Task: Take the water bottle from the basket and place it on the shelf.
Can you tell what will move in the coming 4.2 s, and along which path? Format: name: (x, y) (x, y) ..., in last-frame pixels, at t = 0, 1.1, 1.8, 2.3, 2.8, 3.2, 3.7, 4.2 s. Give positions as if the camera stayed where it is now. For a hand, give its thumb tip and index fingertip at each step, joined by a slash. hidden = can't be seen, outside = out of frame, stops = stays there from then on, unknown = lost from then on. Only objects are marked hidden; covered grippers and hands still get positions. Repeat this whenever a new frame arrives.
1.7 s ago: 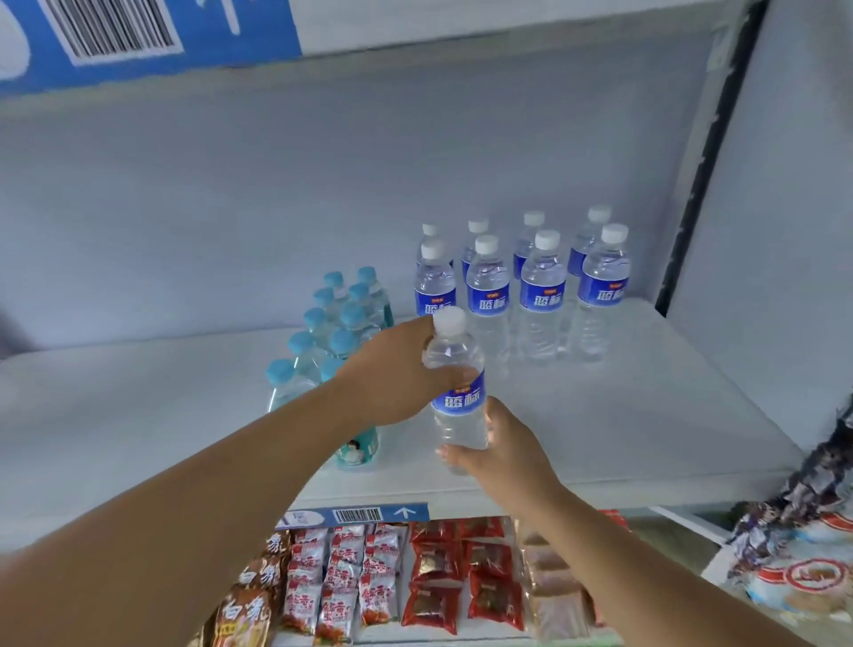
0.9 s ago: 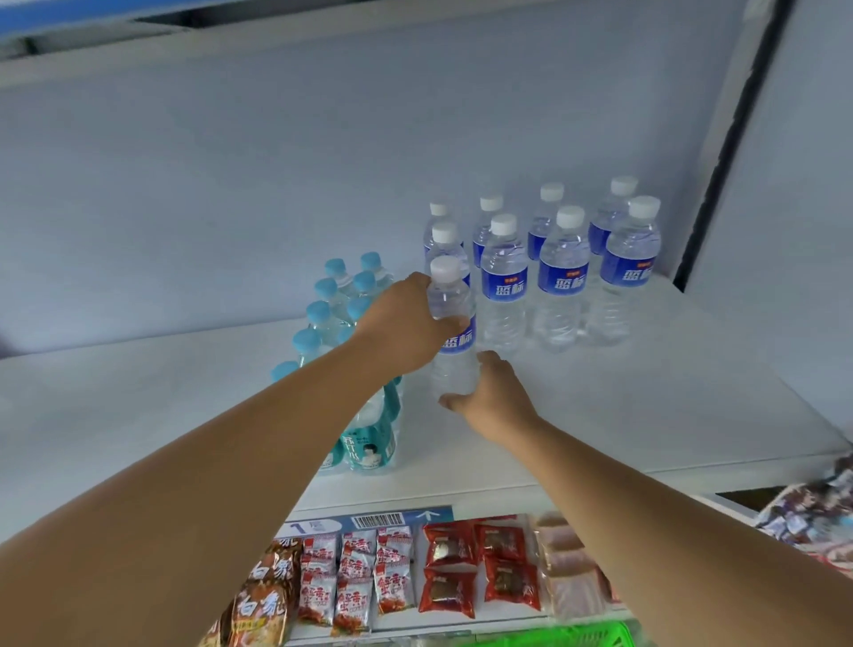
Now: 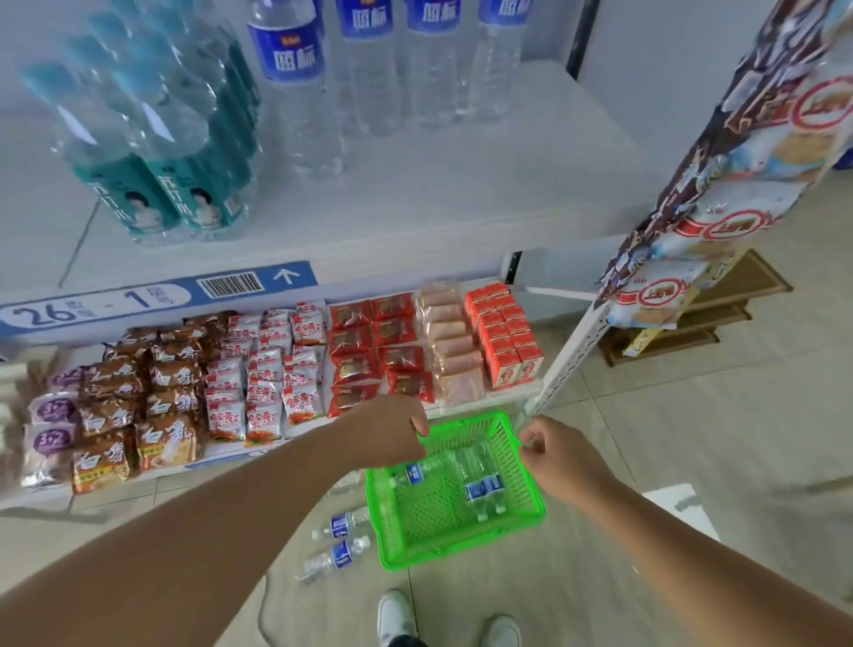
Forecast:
clear water bottle with blue label: (424, 470) (423, 470) (427, 477) (432, 464) (460, 435) (442, 354) (408, 188) (404, 113)
left hand: (424, 446)/(427, 432) (408, 489)/(404, 479) (408, 499)/(404, 490) (430, 456)/(417, 447) (469, 410)/(455, 386) (461, 372)/(437, 281) (438, 71)/outside (348, 193)/(348, 182)
right hand: (519, 448)/(520, 443) (455, 477)/(455, 473) (454, 484)/(455, 479) (437, 485)/(439, 448) (441, 467)/(450, 430) (402, 430)/(404, 362) (353, 309)/(390, 238) (379, 166)/(409, 137)

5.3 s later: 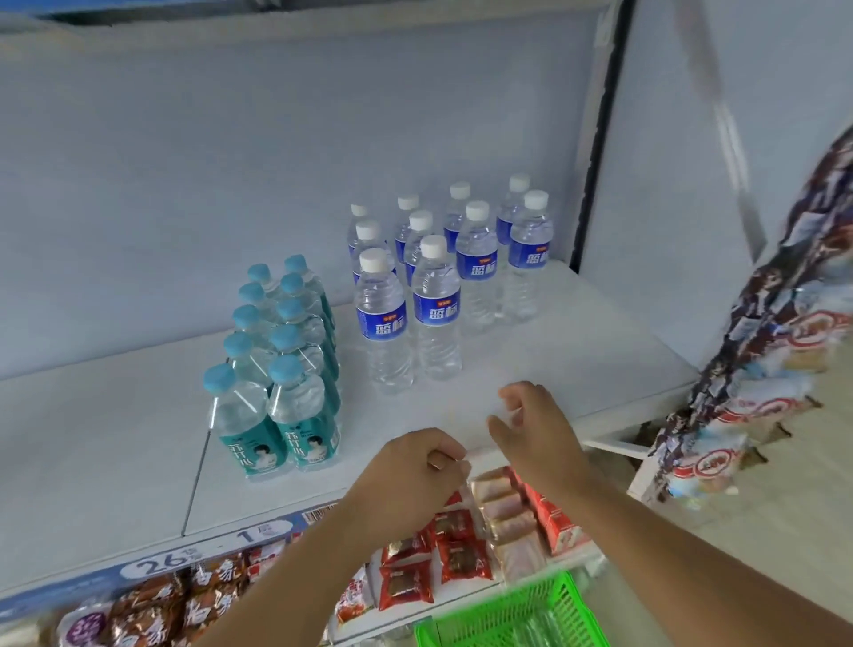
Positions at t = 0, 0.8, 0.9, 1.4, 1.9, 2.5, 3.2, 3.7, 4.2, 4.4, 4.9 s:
clear water bottle with blue label: (528, 634) (528, 634) (528, 634) (528, 634) (528, 634) (528, 634) outside outside (551, 596) (535, 555) (526, 445)
left hand: (466, 461)/(468, 455) (574, 637)/(570, 637) outside outside outside outside outside (532, 613)/(515, 621) (570, 549)/(526, 564) (576, 493)/(527, 514) (637, 462)/(568, 381)
right hand: (490, 421)/(498, 395) (654, 632)/(649, 618) outside/(650, 636) outside outside outside outside/(536, 645) outside outside/(549, 597) outside/(548, 562) (540, 571)/(554, 481)

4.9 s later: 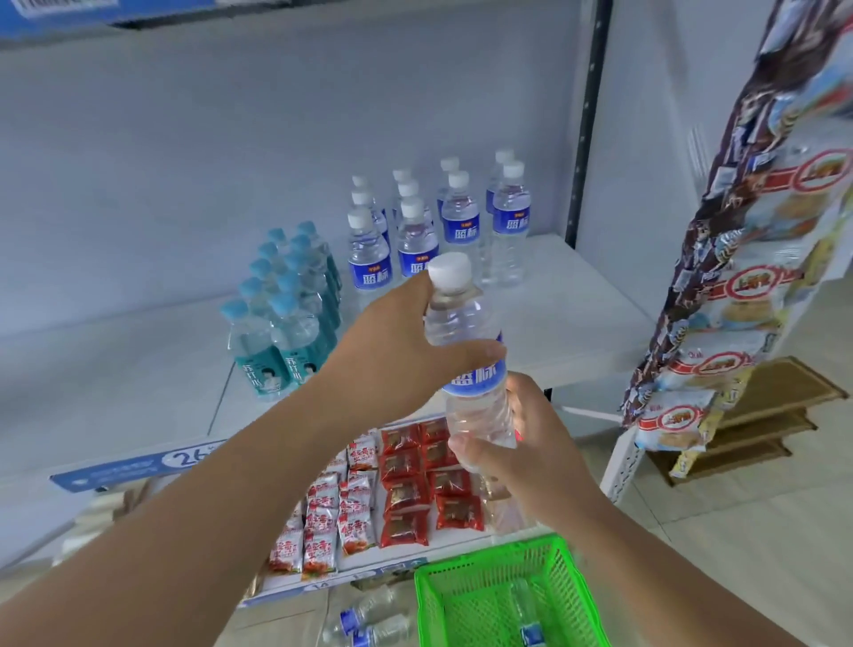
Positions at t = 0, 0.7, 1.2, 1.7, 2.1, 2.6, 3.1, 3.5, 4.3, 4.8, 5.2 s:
clear water bottle with blue label: (471, 367) (479, 272) (464, 261) (470, 252) (471, 262) stops
clear water bottle with blue label: (528, 620) (528, 620) (528, 620) (528, 620) (528, 620) (528, 620) (528, 620) (528, 620) (525, 614) (504, 612) (502, 592)
left hand: (507, 342)/(473, 291) (494, 232)/(482, 189) (476, 225)/(459, 185) (469, 236)/(461, 201) (481, 358)/(482, 353) (464, 481)/(469, 484) (506, 615)/(506, 621) (521, 644)/outside outside (497, 598)/(484, 599) (506, 564)/(487, 568)
right hand: (455, 443)/(479, 385) (466, 314)/(482, 285) (460, 302)/(477, 267) (481, 313)/(501, 289) (512, 373)/(516, 357) (529, 497)/(533, 485) (551, 597)/(558, 578) (547, 598)/(549, 584) (545, 614)/(546, 604) (529, 631)/(530, 591) (498, 626)/(502, 592)

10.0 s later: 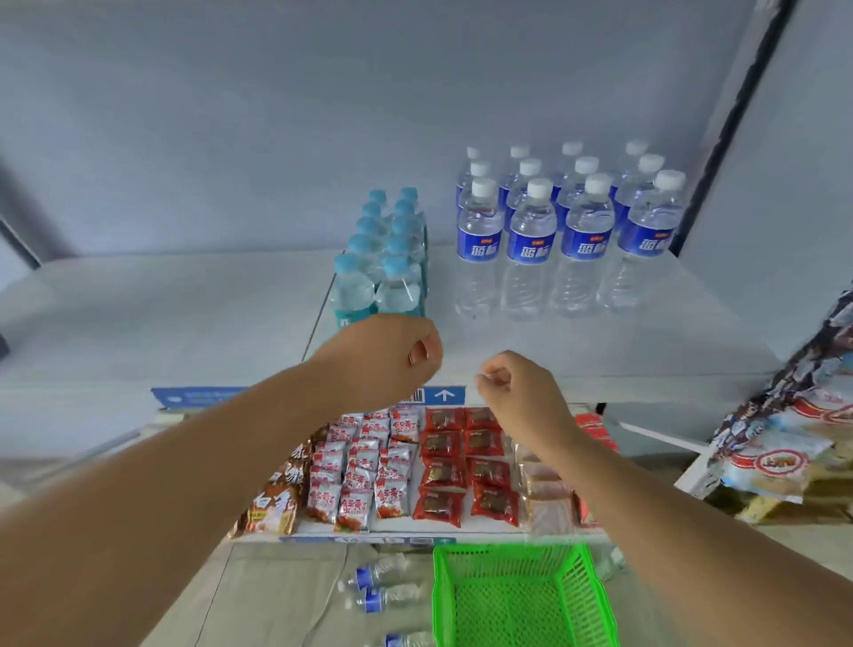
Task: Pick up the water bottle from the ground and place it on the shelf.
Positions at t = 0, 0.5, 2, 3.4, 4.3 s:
clear water bottle with blue label: hidden outside outside (341, 577) (266, 416)
left hand: (432, 358)/(434, 365) (295, 579)/(293, 591) outside (348, 618)/(349, 597) (292, 503)/(265, 396)
right hand: (479, 374)/(483, 369) (382, 537)/(384, 524) (400, 644)/(401, 633) (331, 646)/(347, 602) (235, 548)/(267, 473)

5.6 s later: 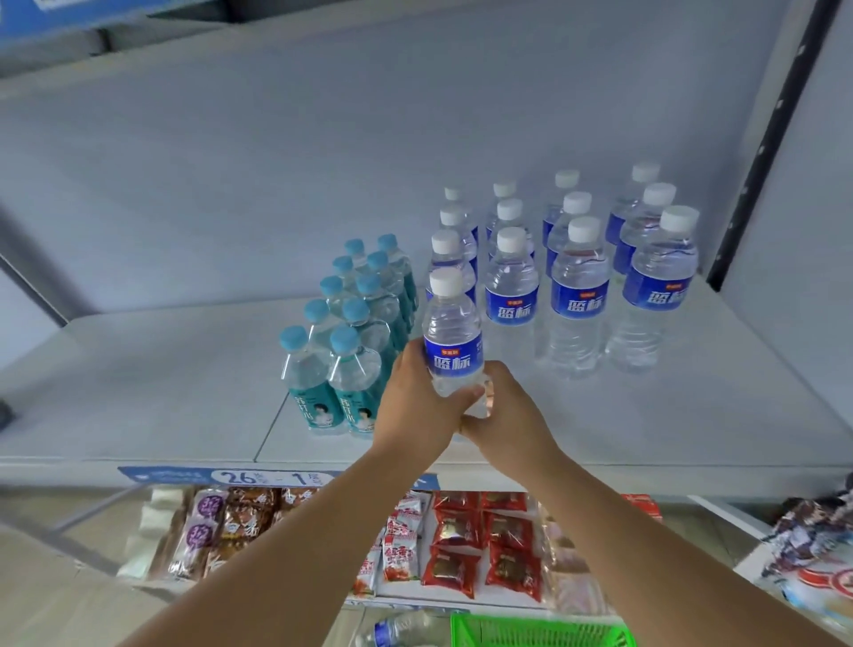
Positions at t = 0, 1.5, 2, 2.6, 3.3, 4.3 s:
clear water bottle with blue label: (453, 350) (446, 415) stops
left hand: (480, 385)/(441, 341) outside outside outside outside outside
right hand: (439, 411)/(460, 369) outside outside outside outside outside

